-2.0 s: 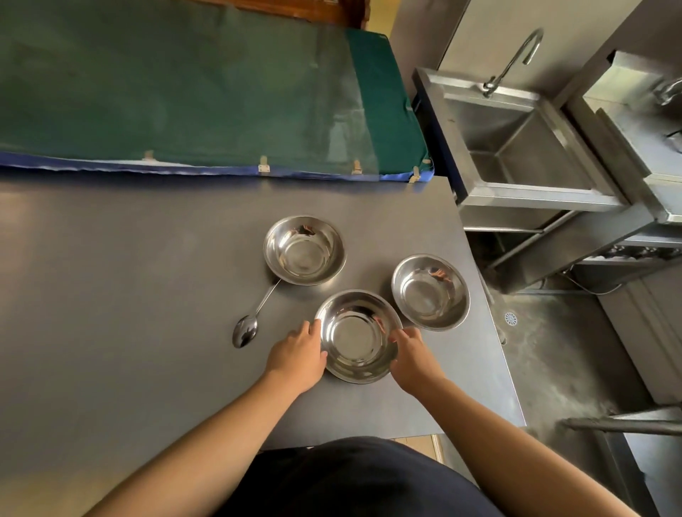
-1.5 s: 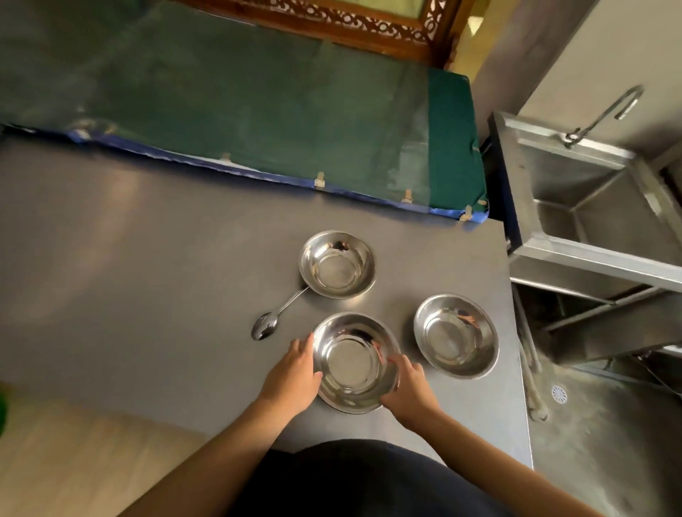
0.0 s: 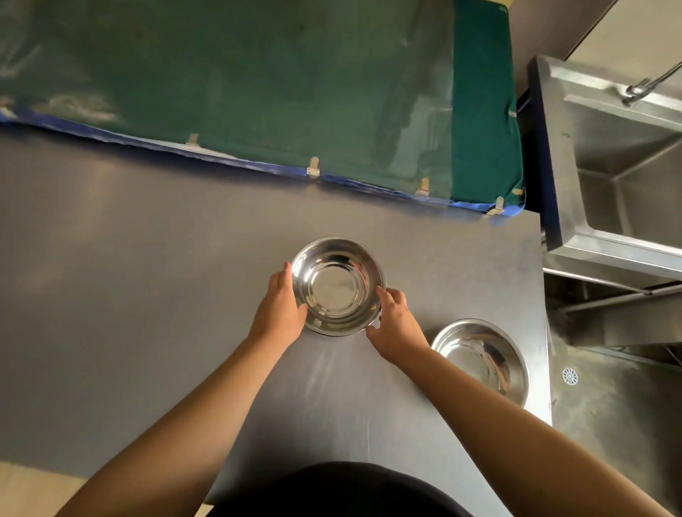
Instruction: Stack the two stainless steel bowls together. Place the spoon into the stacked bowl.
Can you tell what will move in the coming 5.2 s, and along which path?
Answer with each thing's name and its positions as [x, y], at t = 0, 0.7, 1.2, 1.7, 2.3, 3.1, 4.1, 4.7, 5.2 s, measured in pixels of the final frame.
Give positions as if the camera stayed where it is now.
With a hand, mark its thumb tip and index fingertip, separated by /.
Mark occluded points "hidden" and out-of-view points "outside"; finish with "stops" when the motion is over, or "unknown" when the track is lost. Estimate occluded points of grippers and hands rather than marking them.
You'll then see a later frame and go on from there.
stainless steel bowl: [337, 286] [368, 336] [373, 363] [443, 368] [498, 382] [491, 381] [386, 387] [370, 395] [362, 398]
metal spoon: [266, 344] [266, 344] [266, 344] [266, 344] [266, 344] [266, 344] [282, 334] [271, 360] [365, 506]
left hand: [306, 305]/[287, 263] [336, 344]/[319, 308] [338, 360]/[320, 328] [406, 363]/[389, 334] [450, 397]/[442, 353] [444, 396]/[429, 348] [274, 339]/[270, 325] [254, 348]/[263, 344] [337, 386]/[339, 384]
right hand: [372, 326]/[378, 290] [406, 364]/[406, 337] [408, 389]/[410, 358] [473, 395]/[483, 350] [526, 405]/[526, 372] [519, 404]/[519, 376] [408, 421]/[432, 392] [388, 432]/[417, 401] [380, 435]/[402, 400]

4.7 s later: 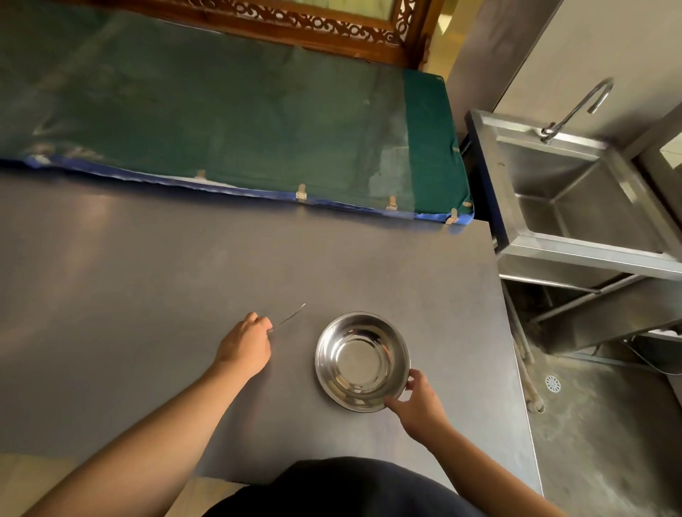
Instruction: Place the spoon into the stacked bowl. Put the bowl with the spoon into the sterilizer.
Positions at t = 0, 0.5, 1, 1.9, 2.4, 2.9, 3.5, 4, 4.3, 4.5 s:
stainless steel bowl: [362, 361] [355, 363] [355, 362] [356, 361] [351, 361] [390, 320] outside hidden hidden hidden
metal spoon: [279, 323] [361, 357] [398, 385] [382, 384] stops
left hand: [259, 334]/[266, 332] [334, 341]/[336, 341] [343, 378]/[353, 383] [317, 359]/[320, 344] [320, 343]/[316, 331] [347, 295]/[359, 281] outside outside unknown
right hand: [380, 397]/[403, 372] [373, 398]/[390, 371] [390, 405]/[399, 377] [383, 379]/[396, 354] [390, 377]/[394, 355] [438, 347]/[443, 317] outside unknown

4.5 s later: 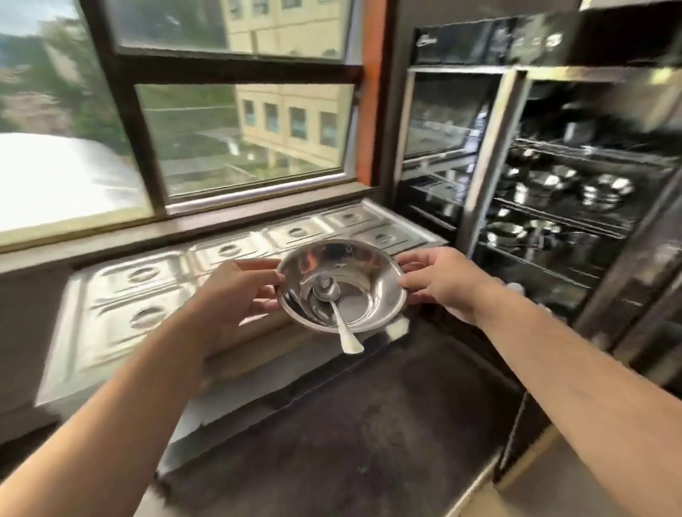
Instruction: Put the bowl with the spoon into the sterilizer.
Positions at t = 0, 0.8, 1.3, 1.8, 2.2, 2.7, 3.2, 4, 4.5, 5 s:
stainless steel bowl: [342, 286] [463, 208] [512, 190] [537, 188] [570, 188] [591, 205] [596, 217] stops
metal spoon: [338, 312] [338, 312] [338, 312] [338, 312] [338, 312] [338, 312] [338, 312] [598, 209] [592, 214] [568, 213]
left hand: [282, 284]/[292, 270] [425, 193]/[433, 190] [480, 179]/[486, 175] [511, 177]/[516, 174] [550, 172]/[553, 173] [581, 187]/[575, 195] [585, 202]/[578, 205] [553, 207]/[557, 206] [520, 206]/[522, 204] [505, 215]/[505, 200]
right hand: [399, 289]/[393, 267] [503, 216]/[513, 209] [547, 193]/[552, 190] [564, 192]/[566, 188] [593, 190]/[604, 190] [618, 200]/[618, 207] [621, 214]/[623, 217] [597, 208]/[606, 207] [587, 217]/[590, 213] [588, 215]/[591, 213]

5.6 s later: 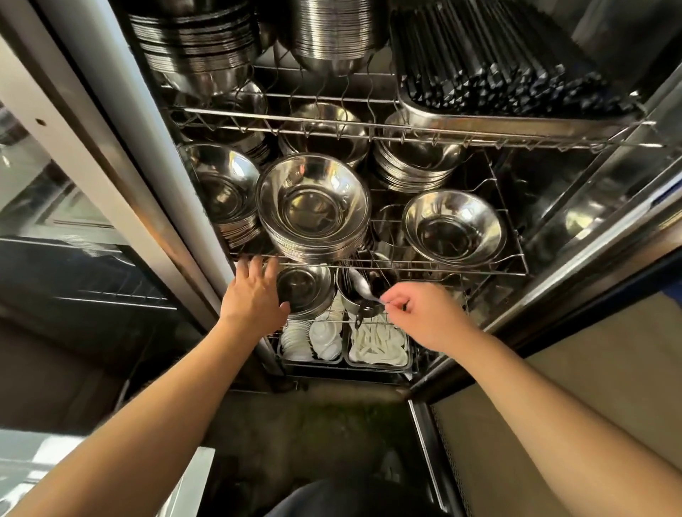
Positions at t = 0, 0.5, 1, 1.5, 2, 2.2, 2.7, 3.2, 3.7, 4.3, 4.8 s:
stainless steel bowl: [454, 228] [454, 228] [454, 228] [454, 228] [454, 228] [454, 228] [450, 228] [437, 229] [417, 229] stops
left hand: [290, 306]/[271, 257] [306, 301]/[274, 254] [324, 296]/[279, 254] [315, 296]/[280, 253] [351, 287]/[328, 277] [390, 276]/[374, 256] [437, 266]/[417, 225] [428, 264]/[401, 232] [422, 277]/[398, 236] [417, 286]/[411, 251] [433, 251]/[395, 220]
right hand: [387, 307]/[378, 299] [391, 305]/[388, 311] [380, 301]/[380, 299] [376, 303]/[378, 308] [390, 287]/[389, 280] [421, 269]/[418, 259] [450, 261]/[495, 225] [440, 264]/[480, 230] [417, 264]/[450, 231] [460, 238]/[456, 205] [455, 245]/[469, 222]

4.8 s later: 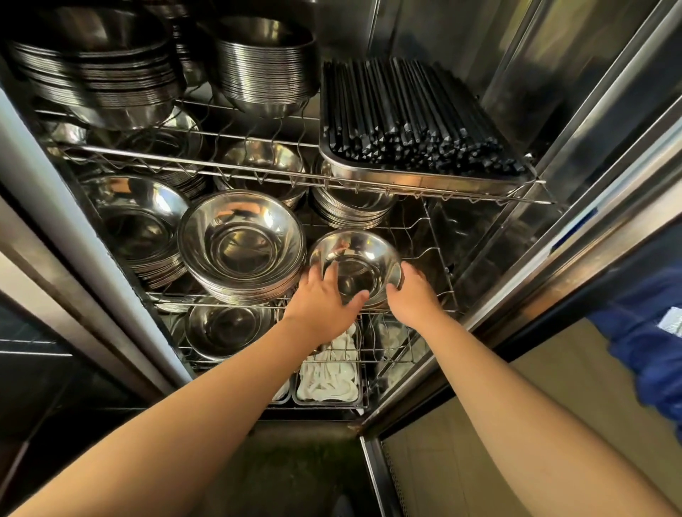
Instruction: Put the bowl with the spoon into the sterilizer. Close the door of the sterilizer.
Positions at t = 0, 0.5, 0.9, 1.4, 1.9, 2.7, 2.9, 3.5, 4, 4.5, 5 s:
glass sterilizer door with metal frame and handle: [586, 373] [586, 373] [586, 373] [586, 373] outside outside outside outside [417, 476] [361, 290] [357, 251]
left hand: [365, 292]/[330, 259] [361, 301]/[336, 264] [361, 341]/[348, 300] unknown
right hand: [389, 284]/[403, 260] [386, 286]/[406, 265] [411, 330]/[414, 313] unknown

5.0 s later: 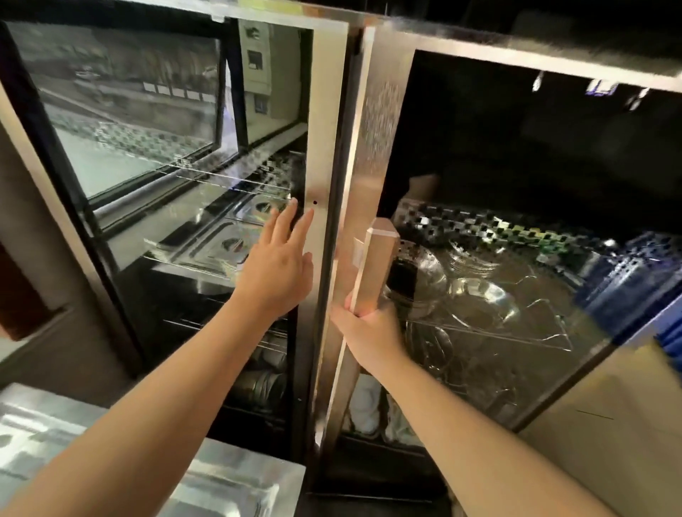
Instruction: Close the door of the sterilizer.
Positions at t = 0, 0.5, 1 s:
glass sterilizer door with metal frame and handle: [501, 282] [493, 266] [477, 260]
left hand: [307, 253]/[305, 208] [294, 266]/[311, 214] [303, 263]/[311, 214]
right hand: [331, 308]/[339, 318] [333, 274]/[332, 266] [336, 267]/[334, 261]

